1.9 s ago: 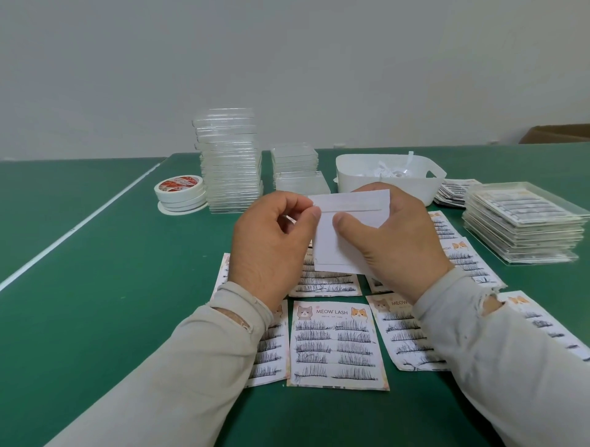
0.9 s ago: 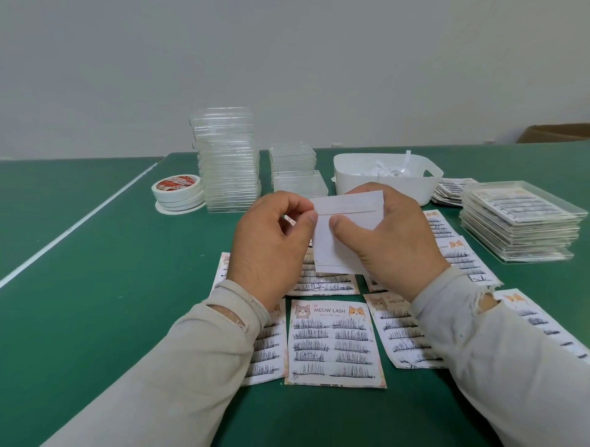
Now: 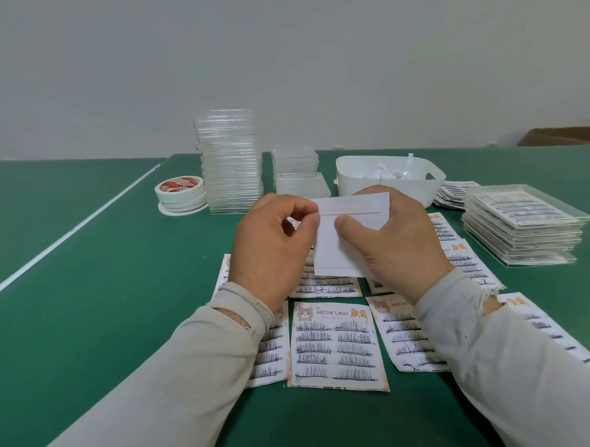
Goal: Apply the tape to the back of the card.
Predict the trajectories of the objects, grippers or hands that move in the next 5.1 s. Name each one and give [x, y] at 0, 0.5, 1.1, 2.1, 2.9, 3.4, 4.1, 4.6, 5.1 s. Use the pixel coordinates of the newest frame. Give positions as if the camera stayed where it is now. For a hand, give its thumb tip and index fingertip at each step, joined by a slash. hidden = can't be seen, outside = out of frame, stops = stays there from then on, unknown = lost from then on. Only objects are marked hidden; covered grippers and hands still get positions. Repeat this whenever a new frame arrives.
white eyelash card: [351, 235] [350, 239] [348, 238] [351, 241] [337, 260] [344, 235] [300, 202] [308, 198] [333, 202]
white tape backing strip: hidden hidden hidden hidden [329, 219] [374, 190] [375, 156] hidden hidden
left hand: [315, 214]/[320, 209] [312, 213]/[316, 218] [300, 209]/[313, 210] [315, 215]/[316, 221] [320, 211]/[324, 220] [325, 231]/[319, 245] [281, 205]/[290, 206] [282, 194]/[296, 200] [297, 205]/[316, 196]
right hand: [337, 216]/[349, 211] [334, 221]/[343, 216] [337, 219]/[354, 177] [338, 222]/[347, 188] [323, 232]/[324, 223] [365, 191]/[358, 200] [371, 148]/[374, 152] [326, 196]/[336, 225] [336, 194]/[335, 225]

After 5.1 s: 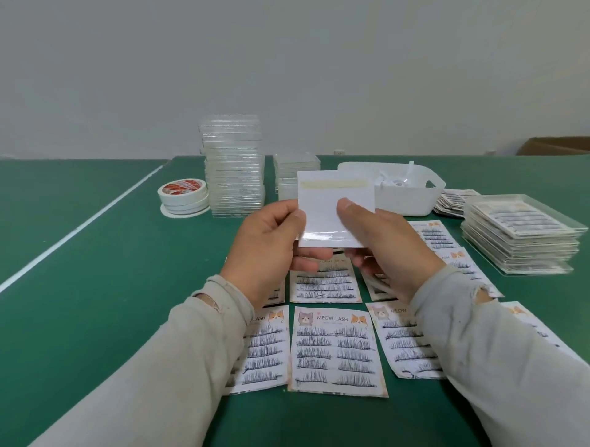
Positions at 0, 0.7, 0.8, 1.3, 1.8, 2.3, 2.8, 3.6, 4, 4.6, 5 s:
white eyelash card: [336, 209] [350, 203] [346, 204] [360, 199] [358, 197] [359, 196] [359, 196] [349, 199] [350, 200] [314, 213] [317, 213]
white tape backing strip: hidden hidden hidden hidden hidden hidden hidden hidden [335, 230] [316, 231] [320, 221]
left hand: [300, 211]/[319, 203] [309, 225]/[303, 199] [306, 228]/[300, 207] [316, 220]/[314, 217] [320, 224]/[325, 217] [320, 224]/[317, 223] [320, 223]/[323, 217] [311, 221]/[315, 223] [310, 225]/[314, 232] [299, 213]/[304, 219] [303, 212]/[312, 213]
right hand: [339, 201]/[337, 232] [342, 201]/[335, 207] [337, 201]/[329, 213] [350, 195]/[345, 199] [346, 194]/[342, 199] [348, 195]/[344, 197] [348, 193]/[344, 197] [338, 197]/[335, 204] [340, 199]/[336, 207] [355, 193]/[356, 210] [325, 223]/[329, 236]

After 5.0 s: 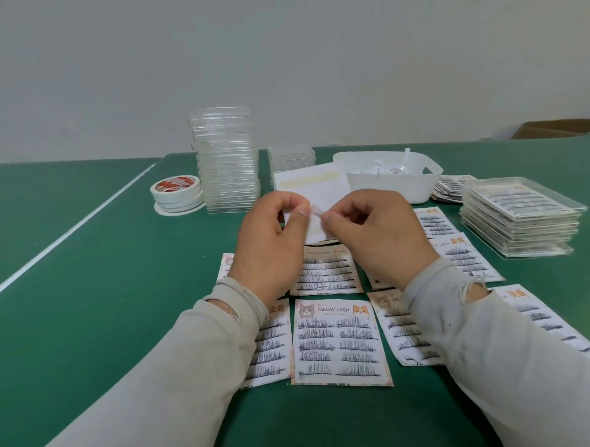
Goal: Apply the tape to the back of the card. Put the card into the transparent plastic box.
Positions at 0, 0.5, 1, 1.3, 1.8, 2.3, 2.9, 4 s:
white eyelash card: [313, 204] [282, 198] [282, 197] [315, 184] [385, 160] [379, 175] [371, 182] [314, 179]
transparent hinged plastic box: hidden hidden hidden hidden hidden hidden [354, 216] [279, 210]
white tape backing strip: [317, 212] [375, 164] [384, 158] hidden hidden hidden hidden hidden
left hand: [300, 203]/[309, 204] [264, 205]/[271, 197] [254, 210]/[259, 192] [293, 208]/[292, 204] [293, 172]/[300, 161] [277, 161]/[278, 161] [287, 185]/[292, 163] [230, 169]/[290, 173]
right hand: [322, 213]/[327, 227] [379, 160]/[381, 165] [396, 143]/[389, 139] [338, 196]/[326, 202] [407, 173]/[399, 177] [401, 188]/[396, 189] [375, 197]/[359, 199] [339, 201]/[325, 202]

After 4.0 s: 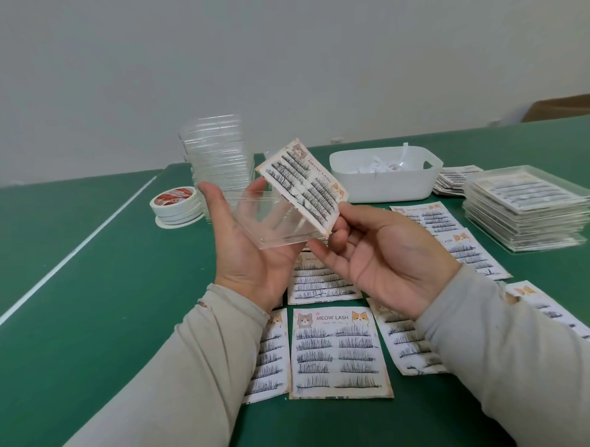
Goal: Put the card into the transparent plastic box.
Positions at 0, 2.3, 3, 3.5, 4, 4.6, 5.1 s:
white eyelash card: [302, 187] [303, 233] [300, 246] [298, 252] [283, 243] [278, 232] [297, 230]
transparent hinged plastic box: [272, 219] [304, 223] [302, 236] [300, 240] [286, 233] [283, 233] [299, 229]
left hand: [218, 182]/[282, 180] [239, 174]/[304, 193] [251, 176]/[313, 202] [255, 172]/[314, 201] [241, 185]/[304, 196] [202, 175]/[286, 184] [235, 173]/[295, 182]
right hand: [330, 207]/[315, 210] [335, 228]/[330, 196] [314, 247]/[314, 208] [307, 262]/[281, 252] [324, 249]/[308, 245] [356, 184]/[349, 207] [282, 274]/[296, 231]

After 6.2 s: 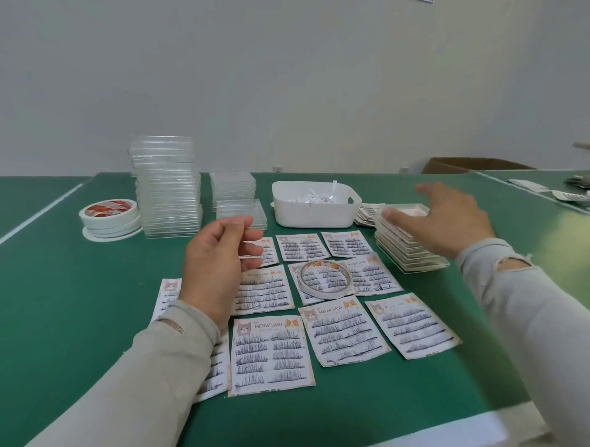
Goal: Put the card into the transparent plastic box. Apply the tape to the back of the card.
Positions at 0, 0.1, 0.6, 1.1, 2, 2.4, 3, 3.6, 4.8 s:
white eyelash card: [172, 297] [172, 297] [172, 297] [197, 303] [276, 234] [263, 228] [272, 239] [241, 227] [240, 227]
thin roll of double-sided tape: [325, 278] [325, 278] [325, 278] [325, 278] [325, 278] [325, 278] [325, 278] [325, 278] [309, 251]
left hand: [234, 222]/[252, 221] [229, 219]/[245, 217] [198, 214]/[198, 227] [226, 279]/[191, 291] [241, 226]/[249, 236] [241, 226]/[243, 225] [248, 233]/[253, 226] [219, 220]/[210, 199] [218, 217]/[203, 185]
right hand: [382, 209]/[415, 189] [362, 195]/[380, 183] [287, 235]/[284, 238] [293, 233]/[290, 238] [290, 232]/[300, 258] [283, 236]/[288, 259] [290, 231]/[291, 243] [323, 224]/[320, 226] [316, 220]/[304, 220]

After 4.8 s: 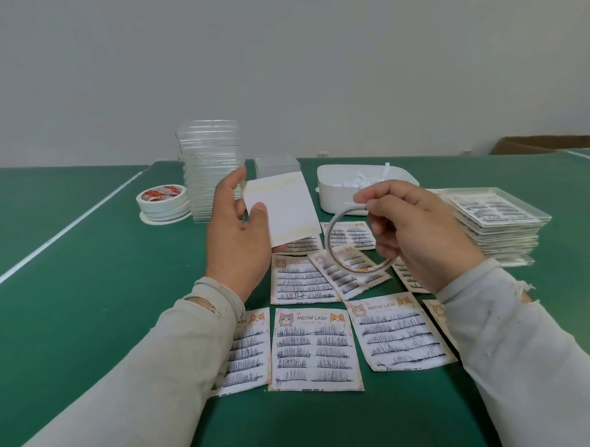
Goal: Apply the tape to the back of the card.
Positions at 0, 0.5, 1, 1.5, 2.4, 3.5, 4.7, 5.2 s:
white eyelash card: [282, 209] [291, 218] [283, 220] [277, 218] [312, 235] [300, 227] [330, 248] [330, 249]
thin roll of double-sided tape: [360, 239] [349, 246] [293, 201] [287, 197] [329, 234] [349, 266] [365, 273] [368, 272]
white eyelash card: [349, 270] [349, 270] [349, 270] [348, 274] [374, 274] stops
left hand: [259, 200]/[244, 165] [274, 211]/[292, 198] [270, 189]/[283, 198] [261, 186]/[275, 198] [309, 216]/[321, 223] [295, 203]/[300, 215] [314, 222]/[320, 196] [307, 219]/[320, 200]
right hand: [367, 204]/[354, 203] [357, 212]/[340, 206] [354, 229]/[353, 210] [340, 250]/[318, 241] [339, 203]/[331, 202] [328, 227]/[326, 236] [330, 227]/[333, 239] [333, 225]/[335, 238]

